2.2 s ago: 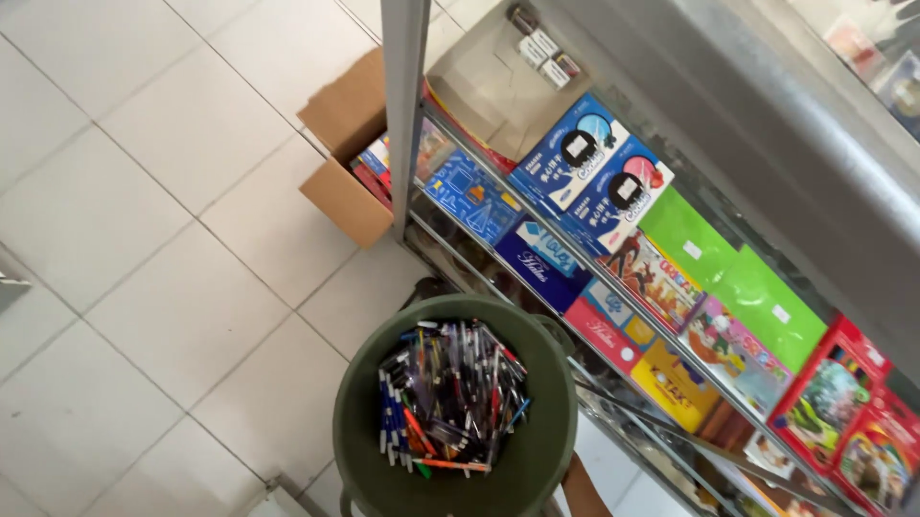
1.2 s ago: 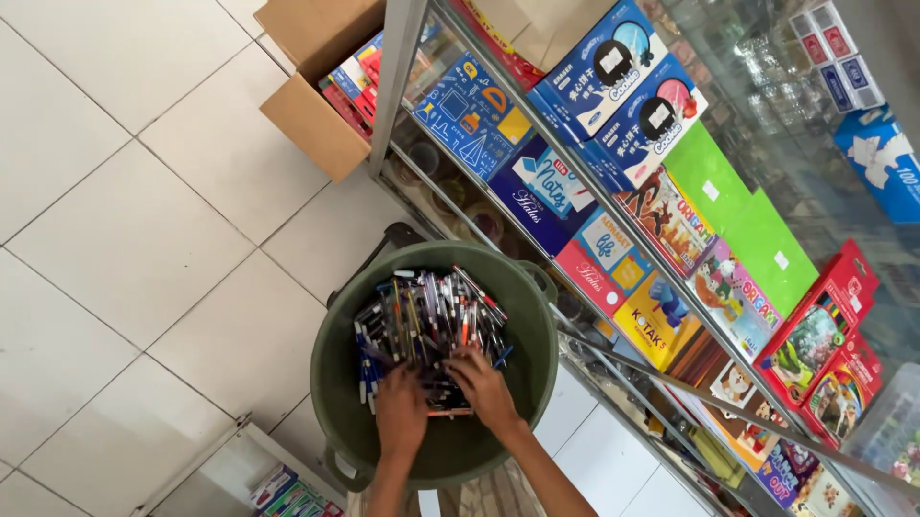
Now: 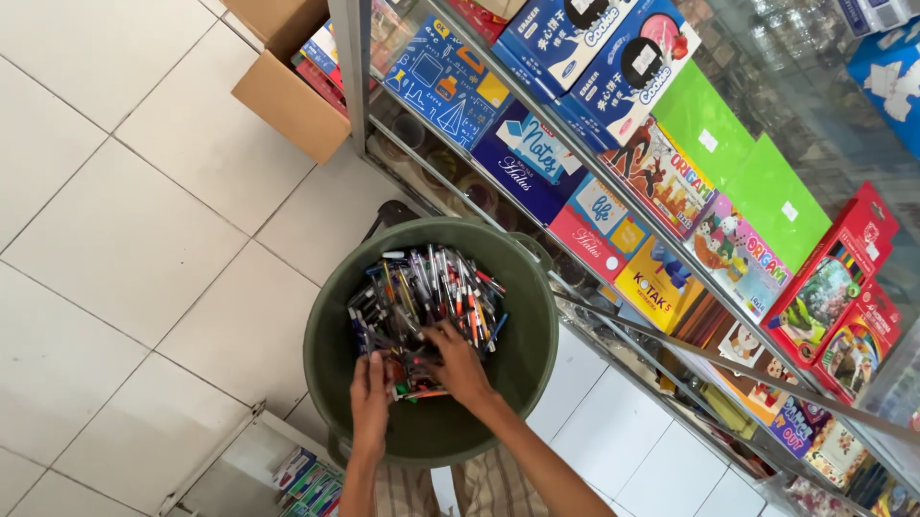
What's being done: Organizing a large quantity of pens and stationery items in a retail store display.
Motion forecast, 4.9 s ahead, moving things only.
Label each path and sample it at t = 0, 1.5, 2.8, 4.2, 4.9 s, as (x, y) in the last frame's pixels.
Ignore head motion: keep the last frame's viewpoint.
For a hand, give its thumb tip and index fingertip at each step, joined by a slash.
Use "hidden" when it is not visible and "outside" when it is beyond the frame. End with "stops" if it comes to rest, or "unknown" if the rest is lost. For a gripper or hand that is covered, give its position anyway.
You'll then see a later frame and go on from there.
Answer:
left hand: (376, 355)/(392, 368) (365, 361)/(383, 363) (358, 358)/(371, 351) stops
right hand: (421, 360)/(426, 328) (468, 324)/(495, 300) (482, 367)/(493, 341) (513, 315)/(502, 311) (464, 352)/(473, 333)

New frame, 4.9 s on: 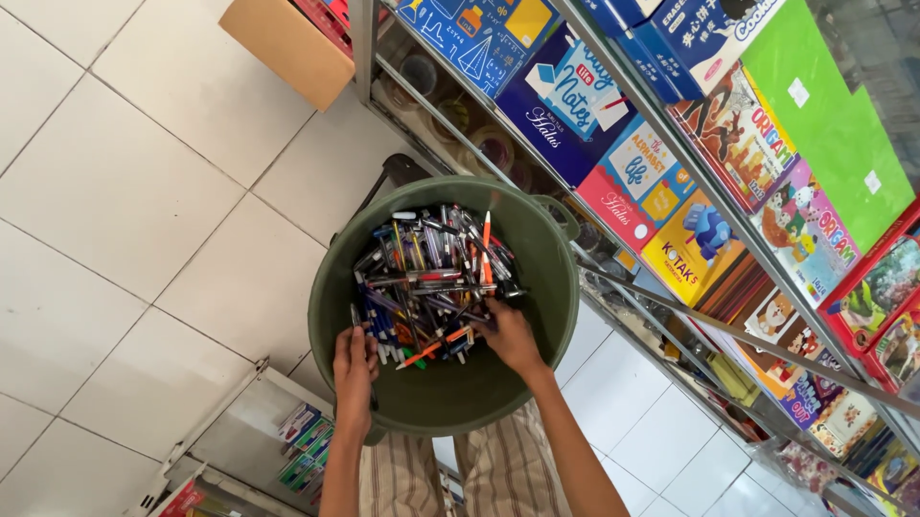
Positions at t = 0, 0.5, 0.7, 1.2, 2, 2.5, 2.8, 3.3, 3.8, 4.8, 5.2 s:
bunch of black pens: (356, 322) (356, 322) (355, 321) (351, 323) (353, 327) (352, 327) (351, 327) (353, 329) (350, 329) (357, 341) (352, 338)
left hand: (356, 331)/(371, 328) (356, 331)/(372, 330) (357, 330)/(372, 328) (357, 334)/(367, 328) (358, 338)/(365, 329) (355, 338)/(363, 330) (356, 338)/(364, 331) (354, 339)/(369, 334) (351, 339)/(364, 335) (364, 340)/(378, 347) (357, 339)/(376, 338)
right hand: (473, 324)/(481, 304) (484, 319)/(489, 309) (484, 316)/(493, 297) (392, 305)/(387, 267) (457, 333)/(451, 296) (473, 376)/(463, 310) (444, 295)/(445, 277) (396, 271)/(405, 268) (454, 255)/(449, 253) (440, 309)/(447, 288) (421, 331)/(431, 291)

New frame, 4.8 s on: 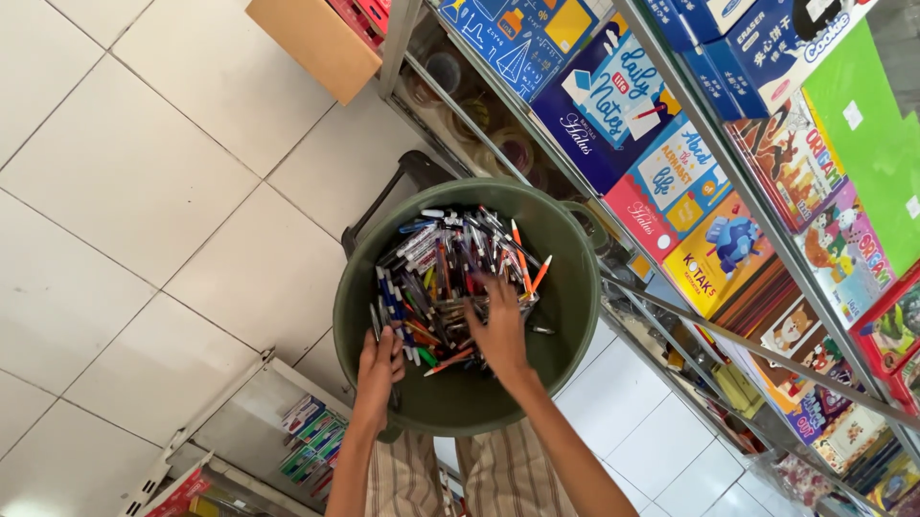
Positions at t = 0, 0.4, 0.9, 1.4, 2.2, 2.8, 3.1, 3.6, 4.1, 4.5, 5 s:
bunch of black pens: (378, 327) (374, 324) (369, 322) (372, 325) (389, 349) (361, 340) (364, 347) (397, 350) (391, 336) (359, 355) (350, 352)
left hand: (385, 327)/(398, 335) (379, 325)/(397, 326) (374, 326)/(391, 325) (378, 325)/(392, 339) (417, 346)/(414, 357) (378, 339)/(387, 350) (367, 335)/(383, 329) (393, 332)/(405, 323) (403, 328)/(405, 342) (372, 331)/(373, 353) (362, 328)/(360, 355)
right hand: (465, 301)/(474, 280) (441, 322)/(454, 282) (445, 304)/(446, 292) (460, 296)/(457, 283) (435, 312)/(425, 305) (400, 329)/(404, 315) (469, 285)/(466, 284) (505, 306)/(501, 303) (463, 356)/(464, 345) (490, 290)/(513, 259) (467, 302)/(491, 266)

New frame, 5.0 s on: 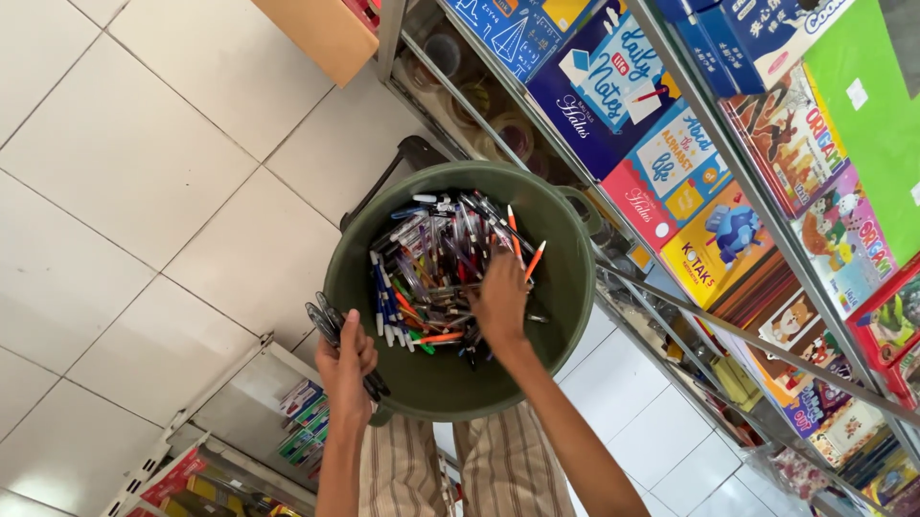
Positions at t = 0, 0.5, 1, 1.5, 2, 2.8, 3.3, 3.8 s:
bunch of black pens: (339, 337) (340, 340) (339, 339) (359, 330) (347, 327) (351, 328) (350, 326) (344, 324)
left hand: (352, 314)/(350, 341) (351, 317)/(351, 341) (351, 319)/(352, 332) (366, 316)/(371, 306) (363, 313)/(370, 319) (364, 313)/(369, 322) stops
right hand: (462, 289)/(487, 254) (416, 329)/(419, 319) (430, 289)/(431, 284) (468, 306)/(461, 297) (476, 292)/(493, 273) (445, 336)/(451, 317) (411, 375)/(404, 333) (410, 385)/(393, 347)

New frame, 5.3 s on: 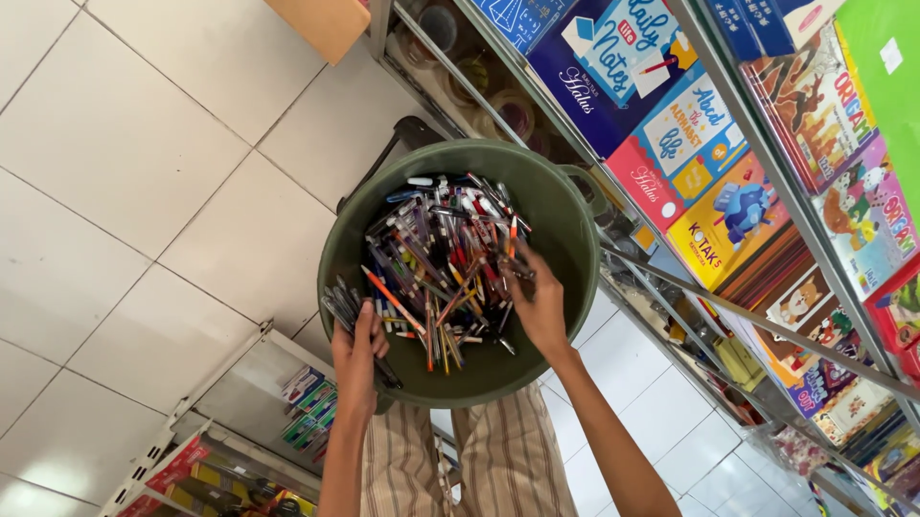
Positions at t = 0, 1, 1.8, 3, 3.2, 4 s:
right hand: (511, 275)/(517, 246) (473, 319)/(470, 313) (499, 274)/(494, 271) (478, 331)/(480, 297) (477, 325)/(485, 293) (533, 240)/(539, 225)

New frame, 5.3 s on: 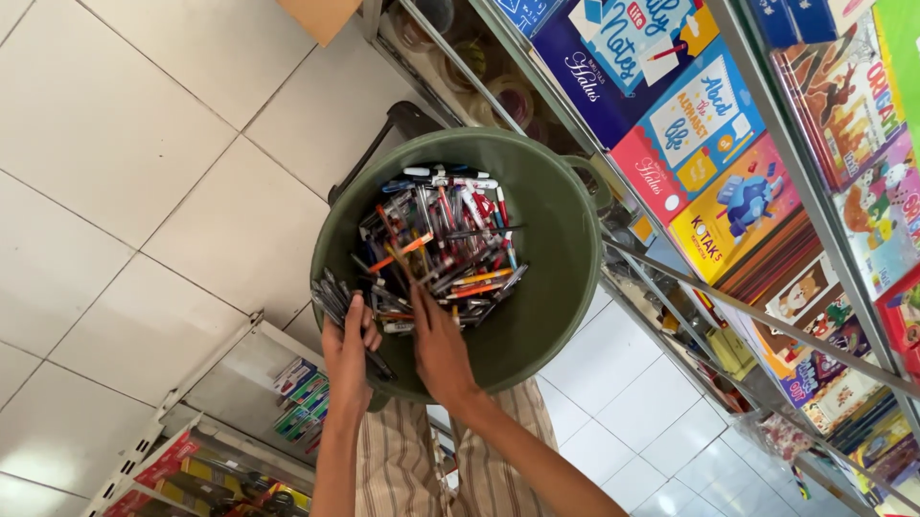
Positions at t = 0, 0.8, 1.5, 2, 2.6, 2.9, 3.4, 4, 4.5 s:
bunch of black pens: (342, 312) (349, 313) (346, 313) (345, 313) (346, 312) (346, 312) (376, 318) (349, 314) (346, 317)
left hand: (354, 299)/(361, 308) (359, 299)/(365, 306) (358, 300)/(363, 307) (355, 299)/(362, 308) (356, 299)/(364, 304) (358, 297)/(365, 303) (387, 302)/(393, 323) (371, 303)/(374, 320) (365, 309)/(365, 316)
right hand: (422, 337)/(415, 290) (454, 280)/(453, 257) (440, 241)/(456, 221) (455, 235)/(463, 247) (481, 239)/(487, 240) (507, 226)/(504, 229) (492, 273)/(491, 258) (449, 286)/(452, 261) (434, 228)/(448, 210)

